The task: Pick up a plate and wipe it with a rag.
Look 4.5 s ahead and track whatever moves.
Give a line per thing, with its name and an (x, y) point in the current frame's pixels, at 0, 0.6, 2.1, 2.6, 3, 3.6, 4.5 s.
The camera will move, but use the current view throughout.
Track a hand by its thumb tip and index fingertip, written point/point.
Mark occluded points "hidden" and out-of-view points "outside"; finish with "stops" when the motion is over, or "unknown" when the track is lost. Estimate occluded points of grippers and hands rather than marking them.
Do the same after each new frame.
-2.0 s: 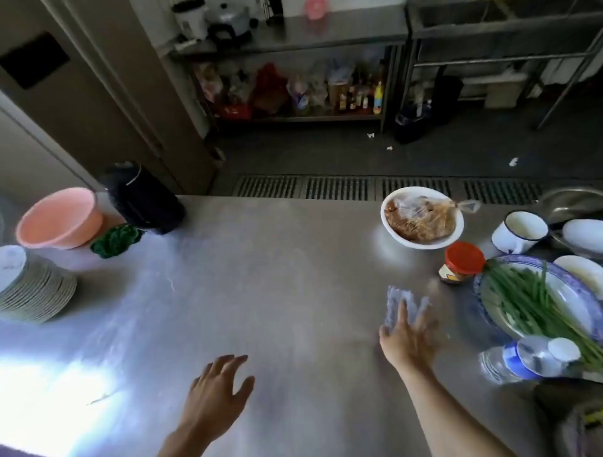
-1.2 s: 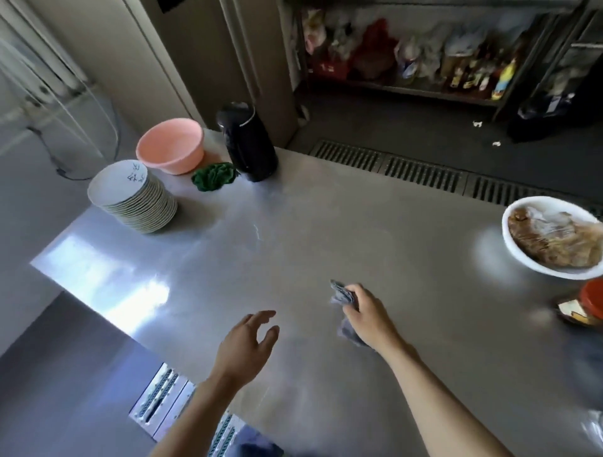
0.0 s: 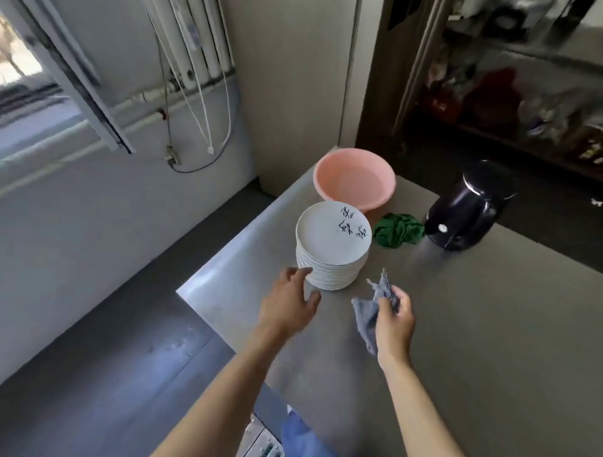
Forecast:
gray-blue rag: (372, 311) (357, 267) (422, 356) (419, 380) (397, 379) (377, 349) (367, 347)
white plate with calligraphy: (334, 233) (335, 234) (428, 370) (404, 384) (401, 382) (396, 382) (391, 379)
left hand: (317, 288)/(309, 266) (298, 222)/(303, 223) (394, 348)/(405, 329) (379, 370)/(380, 349) (372, 366)/(377, 345) (364, 376)/(373, 349) (361, 374)/(362, 347)
right hand: (380, 296)/(385, 287) (366, 259)/(375, 247) (409, 375)/(432, 356) (404, 396)/(420, 373) (393, 404)/(406, 379) (371, 371)/(380, 348) (364, 374)/(371, 348)

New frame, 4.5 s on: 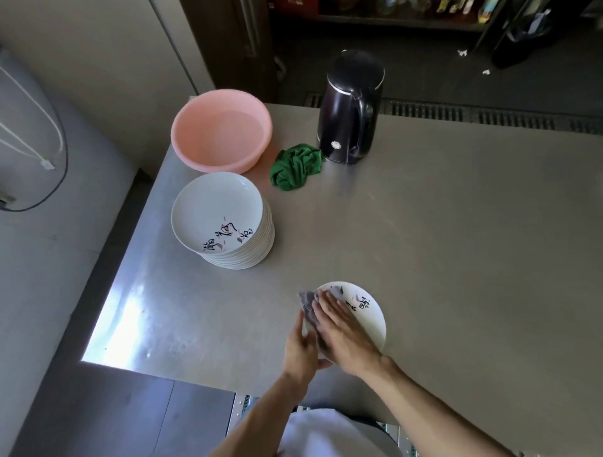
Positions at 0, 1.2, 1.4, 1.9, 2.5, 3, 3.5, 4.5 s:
gray-blue rag: (313, 303) (325, 308) (341, 296) (343, 302) (335, 304) (314, 308) (326, 304) (325, 313)
white plate with calligraphy: (346, 319) (352, 328) (338, 316) (346, 335) (341, 334) (346, 336) (342, 337) (338, 330)
left hand: (315, 335)/(307, 307) (319, 342)/(328, 311) (317, 337)/(314, 319) (320, 352)/(333, 314) (314, 339)/(307, 330) (318, 345)/(329, 318) (316, 341)/(321, 320) (310, 337)/(321, 309)
right hand: (319, 331)/(317, 301) (330, 331)/(330, 300) (339, 312)/(347, 286) (336, 323)/(340, 296) (337, 326)/(339, 294) (327, 329)/(321, 301) (332, 324)/(331, 299) (332, 339)/(329, 311)

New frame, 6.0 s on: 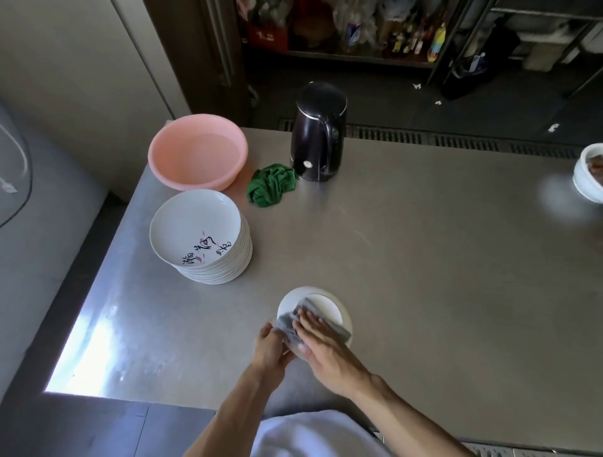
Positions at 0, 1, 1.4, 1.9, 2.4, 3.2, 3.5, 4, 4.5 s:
gray-blue rag: (301, 320) (295, 299) (299, 299) (315, 295) (309, 297) (295, 292) (315, 290) (291, 288) (282, 308)
white plate with calligraphy: (315, 321) (321, 335) (322, 337) (313, 331) (307, 330) (304, 330) (313, 333) (299, 321) (314, 325)
left hand: (287, 333)/(295, 323) (297, 329)/(304, 326) (300, 329)/(307, 326) (305, 334)/(310, 325) (302, 334)/(308, 329) (299, 333)/(301, 325) (301, 335)/(306, 322) (299, 324)/(303, 315) (299, 335)/(305, 323)
right hand: (302, 340)/(297, 315) (306, 314)/(302, 292) (310, 315)/(303, 295) (321, 303)/(315, 286) (317, 306)/(313, 287) (305, 308)/(296, 288) (321, 301)/(315, 286) (301, 308)/(294, 288) (294, 315)/(282, 304)

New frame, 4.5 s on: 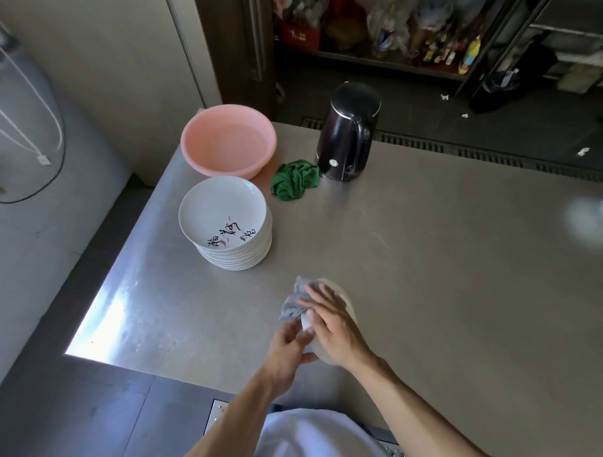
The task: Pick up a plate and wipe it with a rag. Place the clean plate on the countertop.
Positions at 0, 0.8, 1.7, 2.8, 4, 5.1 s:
gray-blue rag: (299, 299) (312, 301) (331, 296) (349, 289) (266, 320) (308, 178)
white plate with calligraphy: (329, 319) (306, 301) (332, 319) (335, 246) stops
white plate with calligraphy: (222, 213) (222, 213) (222, 213) (222, 213) (224, 211) (273, 227)
left hand: (313, 327)/(319, 316) (299, 301)/(306, 292) (297, 306)/(311, 307) (308, 265)/(316, 262) (248, 240)/(248, 230) (220, 218)/(229, 202)
right hand: (310, 308)/(299, 295) (306, 320)/(305, 292) (332, 316)/(327, 292) (369, 279)/(358, 268) (257, 301)/(254, 303) (309, 189)/(298, 212)

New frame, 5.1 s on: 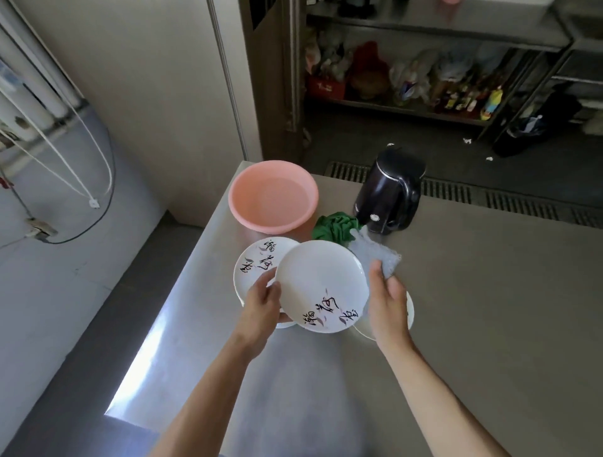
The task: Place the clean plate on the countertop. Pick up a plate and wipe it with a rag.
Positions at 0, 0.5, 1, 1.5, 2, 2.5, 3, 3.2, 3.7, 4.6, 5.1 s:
gray-blue rag: (373, 253) (388, 387) (396, 390) (393, 388) (398, 388) (363, 384) (365, 380) (381, 374) (356, 385) (358, 391) (352, 391)
white plate with calligraphy: (321, 286) (383, 410) (376, 408) (371, 406) (375, 407) (364, 384) (376, 403) (370, 395) (377, 405) (378, 408) (371, 408)
left hand: (277, 284)/(288, 269) (353, 395)/(365, 383) (347, 410)/(360, 392) (343, 410)/(353, 390) (347, 410)/(351, 389) (350, 404)/(342, 403) (362, 434)/(363, 391) (354, 425)/(350, 391) (361, 424)/(364, 400) (357, 424)/(366, 401) (342, 415)/(339, 409)
right hand: (374, 263)/(363, 287) (374, 407)/(378, 372) (380, 404)/(382, 375) (382, 398)/(386, 372) (381, 398)/(393, 375) (358, 401)/(359, 373) (365, 395)/(364, 369) (370, 383)/(368, 366) (354, 402)/(352, 374) (357, 416)/(353, 383) (350, 407)/(347, 376)

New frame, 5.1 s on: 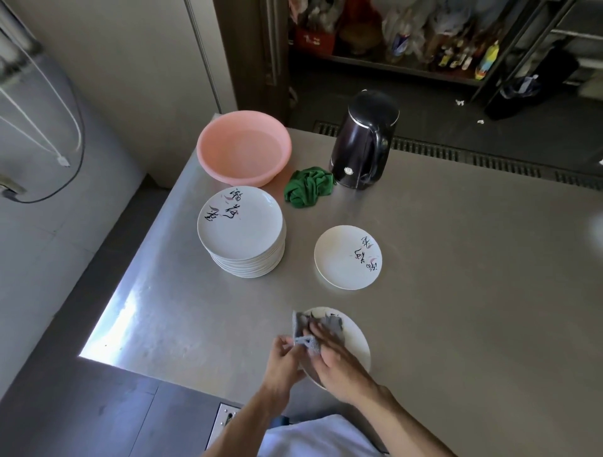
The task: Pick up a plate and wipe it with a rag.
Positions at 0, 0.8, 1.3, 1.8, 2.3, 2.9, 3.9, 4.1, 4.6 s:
gray-blue rag: (313, 330) (316, 332) (345, 328) (335, 333) (329, 326) (383, 322) (324, 347) (340, 318) (325, 309)
white plate with calligraphy: (334, 348) (326, 355) (321, 343) (319, 346) (314, 323) (326, 344) (327, 344) (329, 344) (333, 347)
left hand: (303, 351)/(299, 346) (302, 349)/(297, 349) (294, 359)/(307, 340) (290, 348)/(297, 326) (287, 321)/(281, 312) (290, 329)/(296, 341) (295, 334)/(307, 335) (303, 331)/(312, 329) (309, 333)/(321, 331)
right hand: (310, 343)/(310, 318) (316, 349)/(314, 323) (334, 339)/(341, 316) (320, 345)/(329, 323) (322, 336)/(321, 321) (380, 316)/(371, 313) (325, 369)/(320, 339) (335, 325)/(340, 304) (323, 323)/(320, 300)

